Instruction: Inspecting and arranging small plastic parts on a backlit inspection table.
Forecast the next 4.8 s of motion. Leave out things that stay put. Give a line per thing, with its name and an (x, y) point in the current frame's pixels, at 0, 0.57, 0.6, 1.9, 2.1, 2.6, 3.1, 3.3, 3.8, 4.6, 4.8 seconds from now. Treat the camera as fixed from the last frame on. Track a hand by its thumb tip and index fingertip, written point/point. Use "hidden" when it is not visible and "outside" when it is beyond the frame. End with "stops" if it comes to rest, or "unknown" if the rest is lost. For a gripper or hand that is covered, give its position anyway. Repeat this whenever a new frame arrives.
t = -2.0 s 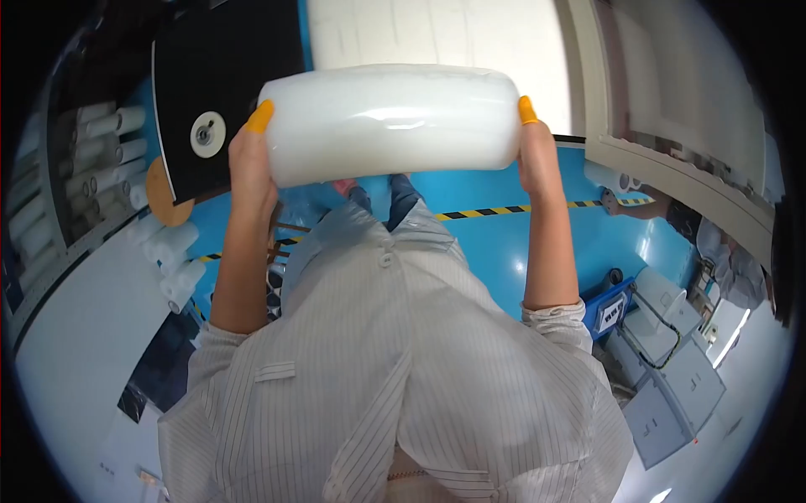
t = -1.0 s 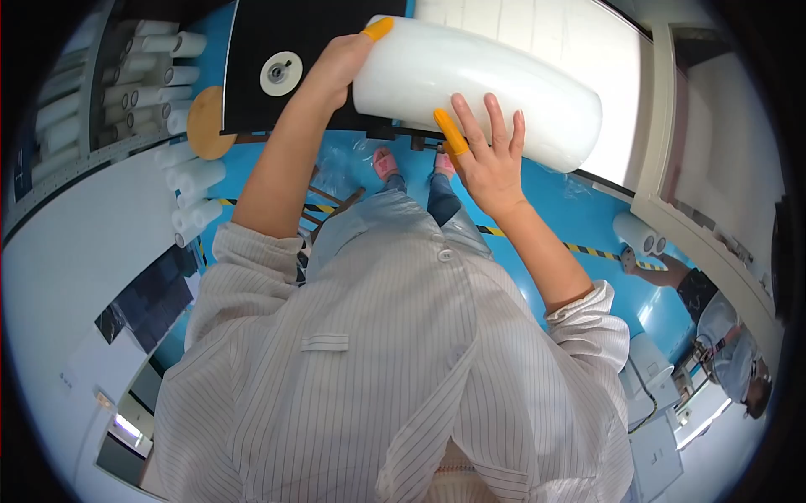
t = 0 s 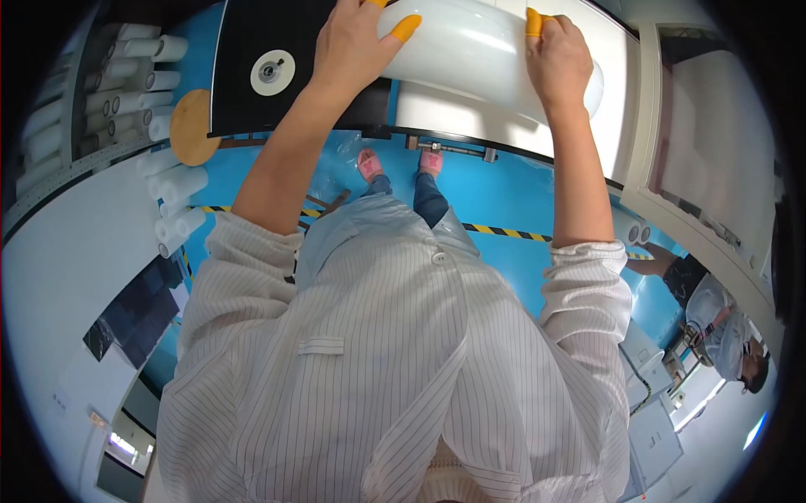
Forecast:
large roll of clear plastic film: (485, 53) (493, 37) (494, 38) (457, 106) (461, 93) (463, 79) (457, 58) (458, 54) (466, 78) (449, 121) (448, 124)
black hex key: hidden hidden hidden hidden hidden hidden hidden hidden (360, 56) (372, 71) (376, 76)
left hand: (412, 16)/outside outside outside (341, 73)/(355, 81) (335, 55)/(350, 58) (342, 67)/(335, 59) (363, 49)/(354, 42) (390, 49)/(366, 43) (396, 64)/(369, 58) (358, 90)/(367, 97) (353, 98)/(361, 103)
right hand: (530, 35)/(538, 31) (516, 98)/(538, 80) (529, 92)/(564, 79) (567, 106)/(557, 108) (559, 122)/(571, 110) (530, 132)/(549, 112) (462, 117)/(460, 105) (472, 92)/(473, 45) (458, 27)/(451, 12) (458, 68)/(461, 63) (465, 72)/(464, 65)

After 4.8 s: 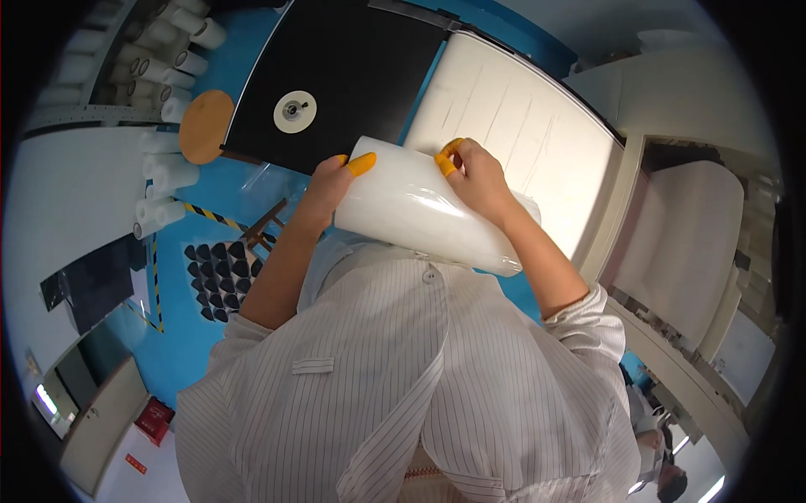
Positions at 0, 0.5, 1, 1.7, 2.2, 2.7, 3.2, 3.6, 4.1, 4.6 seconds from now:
large roll of clear plastic film: (428, 205) (451, 219) (530, 250) (527, 274) (522, 291) (514, 309) (511, 317) (506, 320) stops
black hex key: (381, 153) (387, 171) (510, 294) (509, 170) (549, 210) (567, 251) (553, 253) (549, 243) (532, 231) (511, 278)
left hand: (357, 162)/(362, 167) (405, 222)/(390, 189) (489, 322)/(496, 312) (529, 217)/(521, 198) (549, 245)/(553, 241) (538, 274)/(545, 264) (529, 287)/(541, 272) (527, 284)/(537, 268) (517, 265)/(529, 254) (508, 267)/(520, 262)
right hand: (455, 163)/(456, 156) (489, 185)/(477, 180) (591, 255)/(571, 221) (575, 278)/(597, 236) (570, 296)/(600, 258) (555, 319)/(588, 284) (550, 324)/(582, 290) (547, 328)/(579, 294) (543, 333)/(575, 299) (541, 338)/(573, 303)

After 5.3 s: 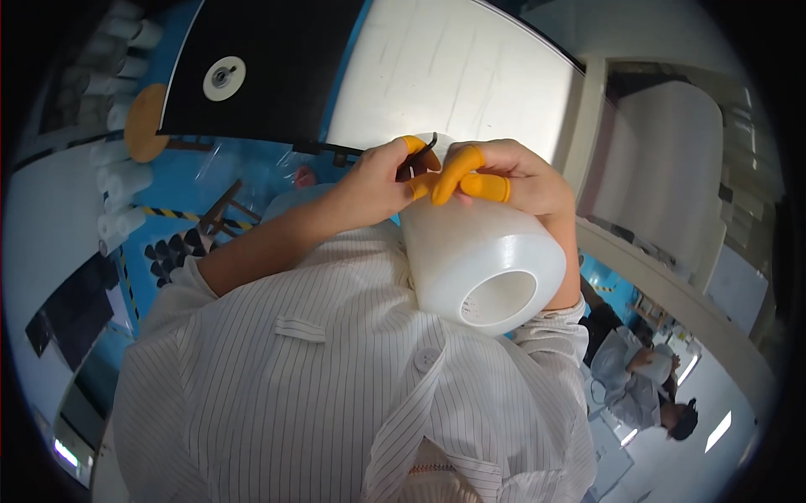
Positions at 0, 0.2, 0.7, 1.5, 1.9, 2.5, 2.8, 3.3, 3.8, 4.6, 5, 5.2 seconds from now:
large roll of clear plastic film: (476, 245) (476, 240) (493, 254) (511, 259) (514, 264) (500, 286) (511, 282) (487, 256) (378, 285) (226, 215) (229, 163) (237, 131)
black hex key: (419, 152) (400, 166) (435, 197) (450, 195) (445, 199) (494, 204) (516, 227) (458, 277) (400, 322) (230, 258) (215, 186) (211, 144)
left hand: (434, 181)/(435, 165) (409, 192)/(410, 171) (450, 269)/(442, 213) (472, 298)/(456, 224) (474, 293)/(451, 203) (491, 285)/(502, 209) (494, 280)/(510, 223) (478, 287)/(486, 261) (379, 351)/(374, 322) (226, 268)/(217, 263) (211, 210)/(206, 198) (210, 168)/(205, 154)
right hand: (474, 188)/(459, 190) (486, 184)/(465, 176) (526, 175)/(503, 162) (507, 189)/(488, 178) (514, 192)/(486, 179) (508, 211)/(497, 206) (595, 209)/(593, 198) (473, 245)/(459, 238) (437, 250)/(419, 239) (260, 212)/(250, 216) (261, 136)/(250, 141) (272, 102)/(262, 105)

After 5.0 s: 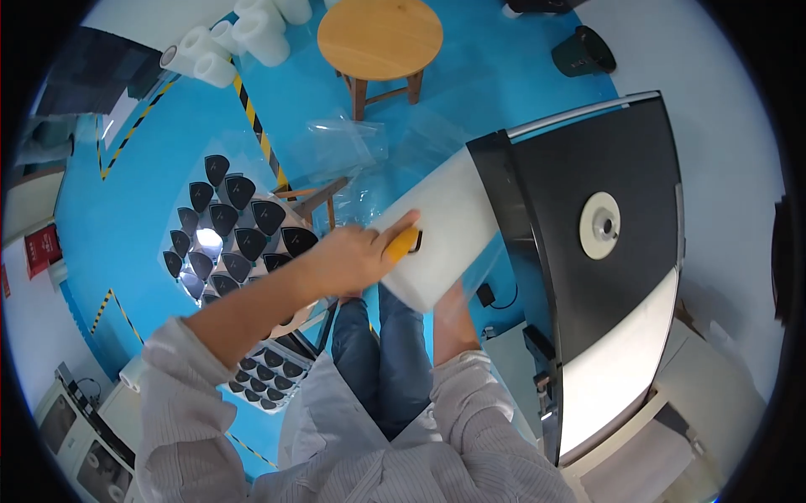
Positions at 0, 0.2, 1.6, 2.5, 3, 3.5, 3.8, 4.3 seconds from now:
large roll of clear plastic film: (441, 229) (461, 193) (467, 175) stops
black hex key: (417, 244) (441, 177) (614, 198) (429, 174) (436, 194) (443, 178) (452, 174) (435, 183)
white plastic flange disc: (600, 225) (600, 225) (610, 241) (442, 149) (457, 193) (465, 190) (476, 184) (471, 174)
metal shaft collar: (606, 225) (606, 225) (607, 260) (449, 218) (469, 231) (460, 208) (465, 199) (465, 189)
left hand: (377, 257)/(389, 238) (407, 194)/(421, 174) (582, 241)/(586, 212) (440, 161)/(443, 157) (452, 197)/(454, 195) (459, 189)/(462, 180) (469, 183)/(470, 176) (447, 192)/(449, 190)
right hand: (465, 221)/(447, 207) (493, 195)/(480, 182) (592, 254)/(602, 260) (441, 226)/(453, 216) (471, 234)/(481, 233) (455, 209)/(468, 212) (459, 198)/(472, 203) (461, 183)/(466, 196)

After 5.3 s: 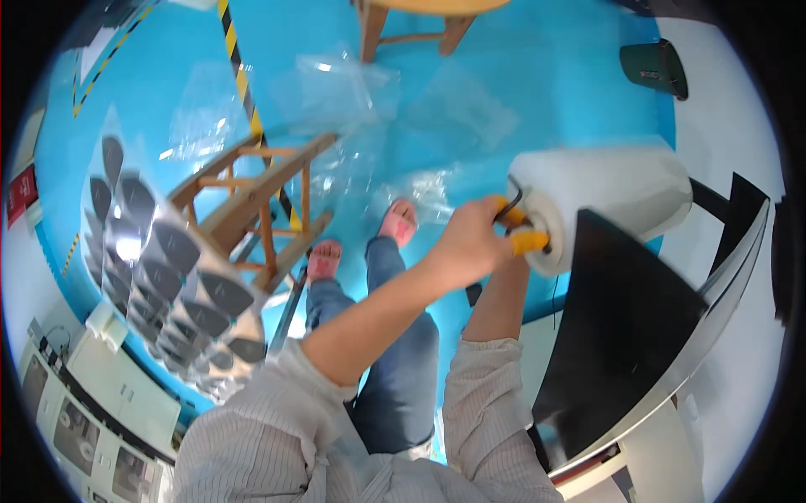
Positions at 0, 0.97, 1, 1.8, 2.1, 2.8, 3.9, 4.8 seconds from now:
black hex key: (510, 204) (542, 215) (544, 218) (552, 202) (521, 174) (578, 260) (507, 158) (567, 244)
left hand: (534, 243)/(512, 226) (533, 248)/(530, 220) (536, 249)/(531, 220) (563, 236)/(542, 231) (523, 240)/(514, 216) (553, 303)/(552, 297) (547, 243)/(539, 237) (544, 282)/(539, 276)
right hand: (559, 188)/(541, 160) (607, 219)/(598, 184) (607, 219)/(597, 185) (561, 256)/(590, 239) (542, 238)/(585, 238) (514, 255)/(562, 259) (514, 240)/(571, 248) (515, 251)/(561, 259)

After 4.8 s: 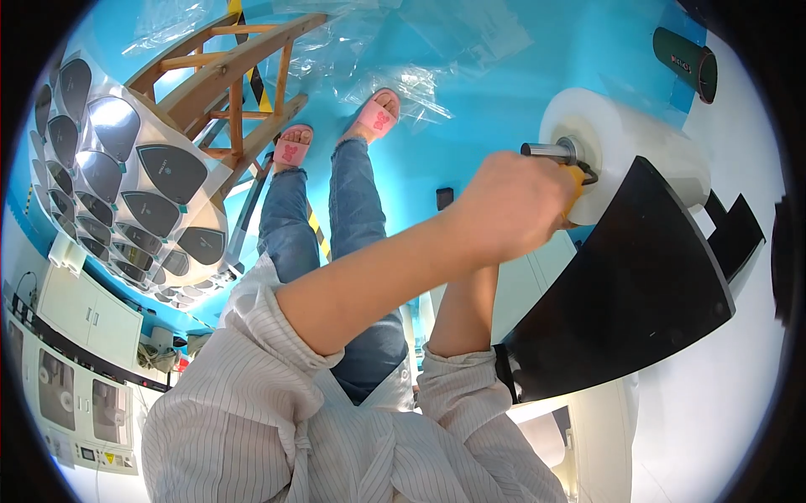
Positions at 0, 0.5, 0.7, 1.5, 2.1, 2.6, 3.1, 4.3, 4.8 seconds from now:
black hex key: (586, 176) hidden hidden hidden (387, 382) hidden hidden hidden hidden
clear plastic film scrap: (403, 92) (403, 92) (403, 92) (403, 92) (403, 92) (403, 92) (403, 92) (403, 92) (474, 80)
left hand: (553, 207)/(549, 199) (560, 212)/(562, 212) (563, 201)/(562, 204) (434, 239)/(449, 226) (317, 316)/(317, 310) (294, 302)/(293, 292) (301, 307)/(300, 302) (344, 59)/(342, 42) (378, 22)/outside
right hand: (518, 165)/(562, 187) (515, 167)/(549, 177) (513, 164)/(545, 173) (446, 254)/(453, 228) (378, 384)/(378, 377) (446, 363)/(444, 360) (447, 370)/(446, 364) (419, 94)/(428, 63) (486, 66)/(491, 65)

